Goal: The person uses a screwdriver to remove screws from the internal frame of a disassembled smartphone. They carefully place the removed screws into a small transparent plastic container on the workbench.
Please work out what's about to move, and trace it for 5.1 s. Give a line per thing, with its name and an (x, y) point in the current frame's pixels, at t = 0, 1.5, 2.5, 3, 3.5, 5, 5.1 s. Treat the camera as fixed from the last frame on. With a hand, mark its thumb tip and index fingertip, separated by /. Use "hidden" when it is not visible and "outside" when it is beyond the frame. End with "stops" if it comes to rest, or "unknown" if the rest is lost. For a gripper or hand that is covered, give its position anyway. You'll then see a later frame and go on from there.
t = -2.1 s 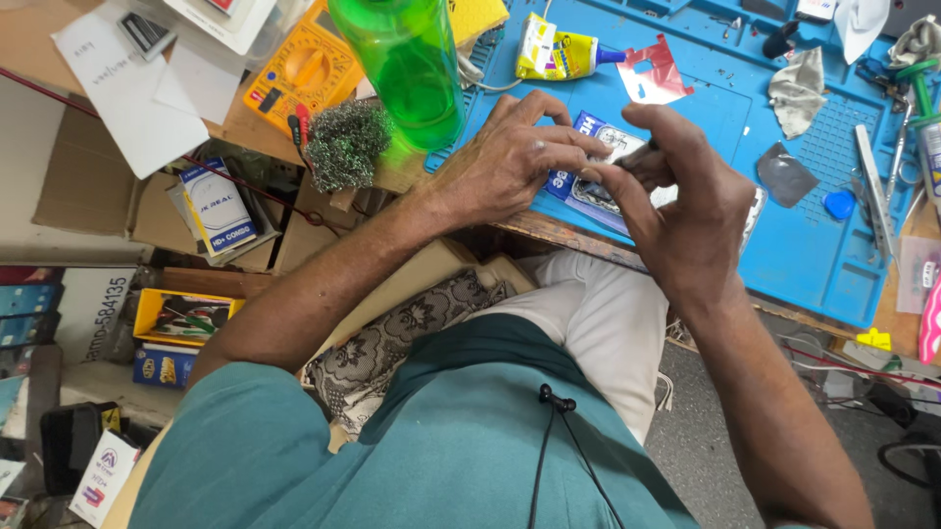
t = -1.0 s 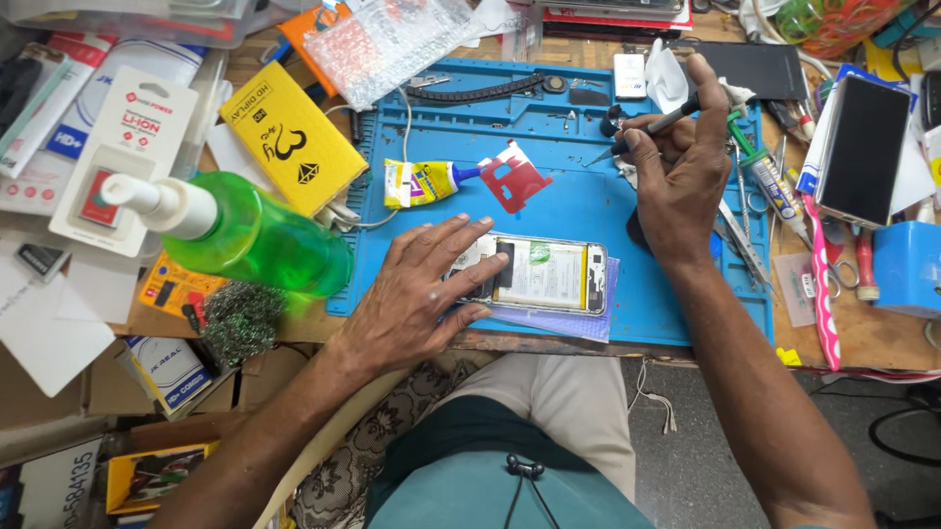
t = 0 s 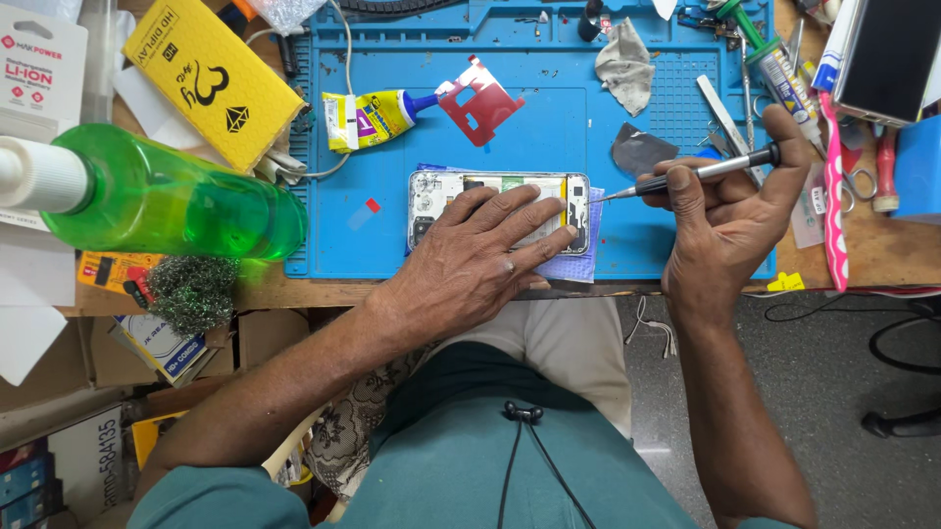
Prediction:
black and silver precision screwdriver: (694, 175) (611, 180) (624, 183) (645, 22) (630, 28) (688, 236) (689, 236)
left hand: (541, 289)/(573, 233) (533, 266)/(569, 244) (530, 274)/(579, 245) (507, 277)/(537, 237) (502, 274)/(515, 224) (557, 268)/(587, 213) (557, 269)/(581, 215)
right hand: (674, 164)/(764, 125) (598, 199)/(623, 136) (608, 204)/(633, 119) (628, 23)/outside (615, 30)/outside (672, 230)/(763, 219) (672, 230)/(764, 218)

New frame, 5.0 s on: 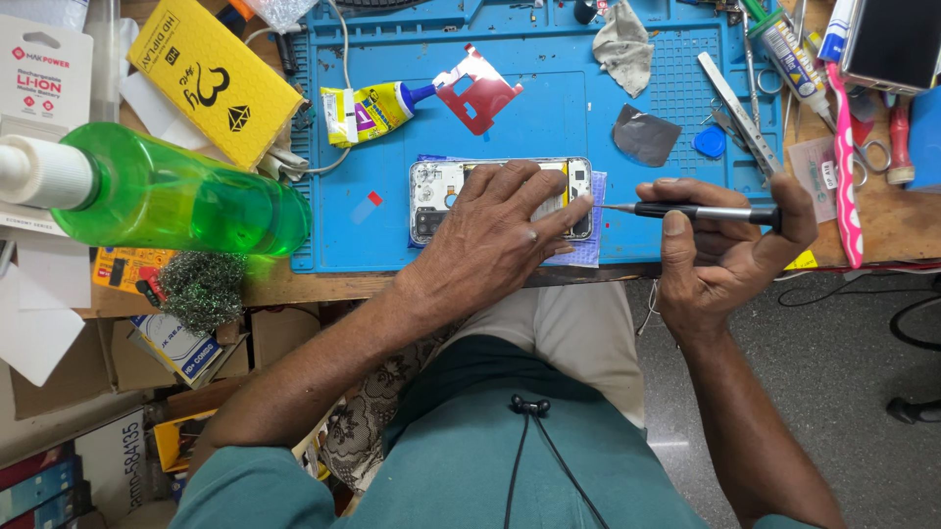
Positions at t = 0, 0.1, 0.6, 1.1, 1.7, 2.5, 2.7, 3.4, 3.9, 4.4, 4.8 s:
black and silver precision screwdriver: (691, 212) (692, 212) (686, 210) (621, 185) (652, 172) (640, 179) (704, 119) (613, 6) (666, 66) (685, 185) (677, 186)
left hand: (561, 251)/(588, 194) (561, 252)/(583, 196) (559, 248)/(580, 198) (559, 247)/(580, 202) (559, 246)/(583, 202) (563, 247)/(592, 201) (563, 244)/(588, 202) (454, 213)/(437, 152) (481, 226)/(477, 173) (537, 235)/(544, 200) (537, 239)/(544, 203)
right hand: (675, 208)/(766, 190) (675, 207)/(767, 189) (669, 206)/(752, 183) (605, 198)/(626, 131) (605, 193)/(635, 124) (613, 199)/(638, 124) (661, 124)/(725, 39) (608, 4)/outside (658, 61)/outside (676, 179)/(770, 140) (666, 183)/(752, 145)

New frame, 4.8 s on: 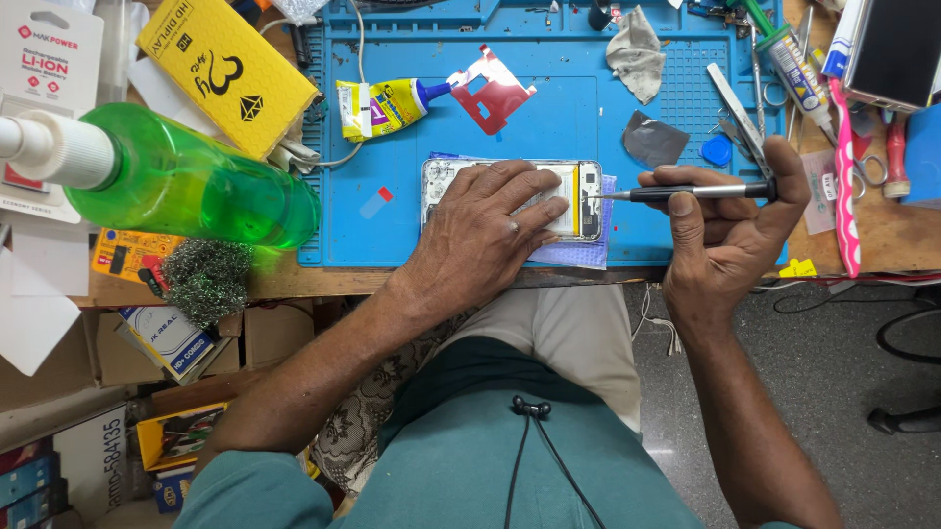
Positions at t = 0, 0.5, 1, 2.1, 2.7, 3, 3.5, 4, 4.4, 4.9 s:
black and silver precision screwdriver: (688, 193) (683, 198) (631, 164) (630, 162) (632, 156) (628, 154) (617, 175) outside (645, 8) (661, 13)
left hand: (549, 239)/(557, 205) (548, 242)/(557, 207) (549, 247)/(559, 211) (557, 280)/(570, 188) (555, 286)/(581, 210) (556, 288)/(581, 211) (557, 292)/(583, 214) (507, 241)/(501, 161) (496, 232)/(484, 152) (505, 92)/(499, 83)
right hand: (677, 189)/(763, 154) (668, 194)/(749, 163) (596, 181)/(635, 110) (586, 185)/(611, 117) (602, 182)/(625, 110) (596, 190)/(609, 121) (593, 199)/(609, 121) outside (637, 2)/outside (654, 4)/outside

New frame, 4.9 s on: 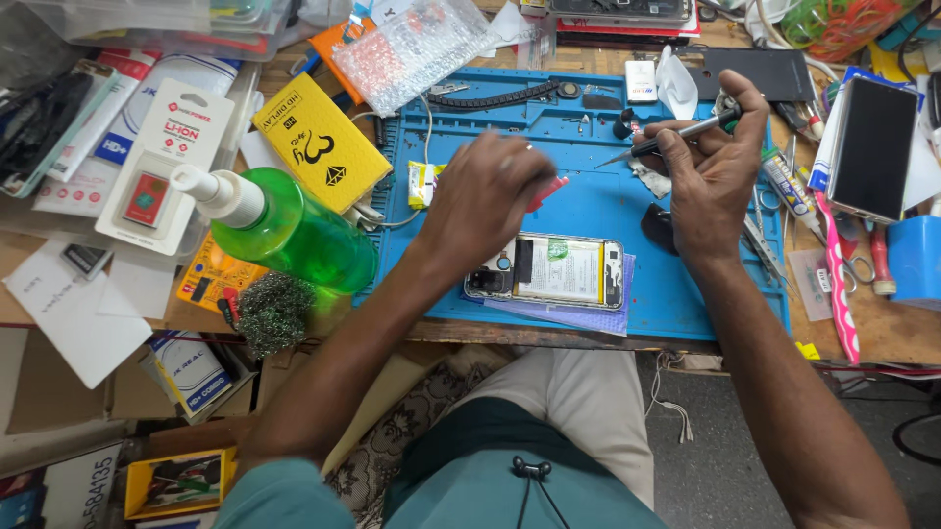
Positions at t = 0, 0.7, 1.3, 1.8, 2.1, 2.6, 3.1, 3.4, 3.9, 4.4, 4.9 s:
black and silver precision screwdriver: (669, 140) (675, 120) (664, 121) (663, 123) (707, 108) (726, 100) (715, 104) (705, 112) (739, 116) (704, 270) (695, 270)
left hand: (546, 186)/(542, 179) (575, 146)/(582, 151) (567, 156)/(566, 159) (587, 161)/(581, 156) (582, 158)/(579, 147) (578, 157)/(575, 148) (592, 158)/(585, 151) (581, 160)/(579, 148) (594, 144)/(587, 132) (570, 317)/(594, 291) (567, 326)/(593, 295)
right hand: (664, 133)/(721, 85) (661, 116)/(717, 65) (653, 121)/(705, 73) (653, 121)/(710, 73) (692, 104)/(763, 57) (711, 91)/(784, 49) (696, 103)/(767, 58) (691, 110)/(750, 62) (728, 105)/(806, 67) (694, 256)/(759, 228) (681, 255)/(744, 231)

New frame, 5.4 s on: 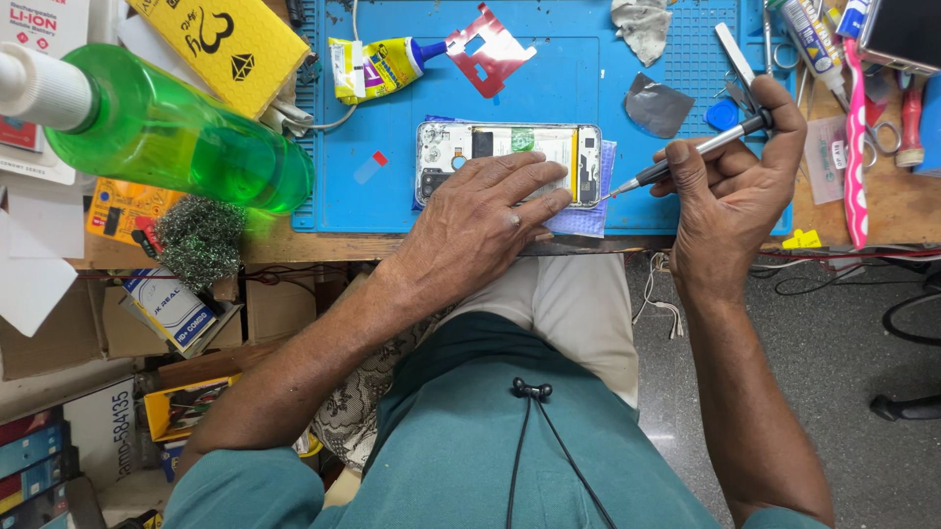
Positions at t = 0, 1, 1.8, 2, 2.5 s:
left hand: (543, 241)/(564, 197) (536, 226)/(588, 193) (532, 233)/(590, 194) (537, 228)/(589, 193) (532, 224)/(584, 191)
right hand: (671, 140)/(754, 98) (674, 142)/(762, 99) (676, 143)/(765, 99) (676, 144)/(769, 102) (649, 168)/(747, 116)

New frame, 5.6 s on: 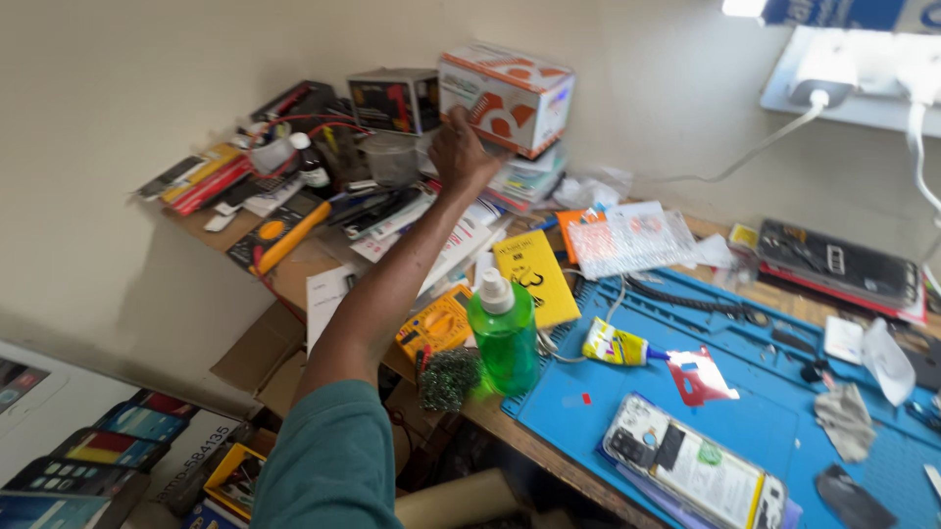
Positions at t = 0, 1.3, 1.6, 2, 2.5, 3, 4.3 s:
black and silver precision screwdriver: hidden outside outside (925, 436) (917, 458) (909, 480) (874, 483)
transparent plastic screw box with hinged lid: hidden hidden (777, 398) (826, 439) (809, 438) (816, 420) (813, 421)
right hand: (892, 486)/(883, 487) outside outside (861, 500)/(885, 422) (894, 439)/(893, 455) (831, 489)/(866, 458) (796, 504)/(832, 460)

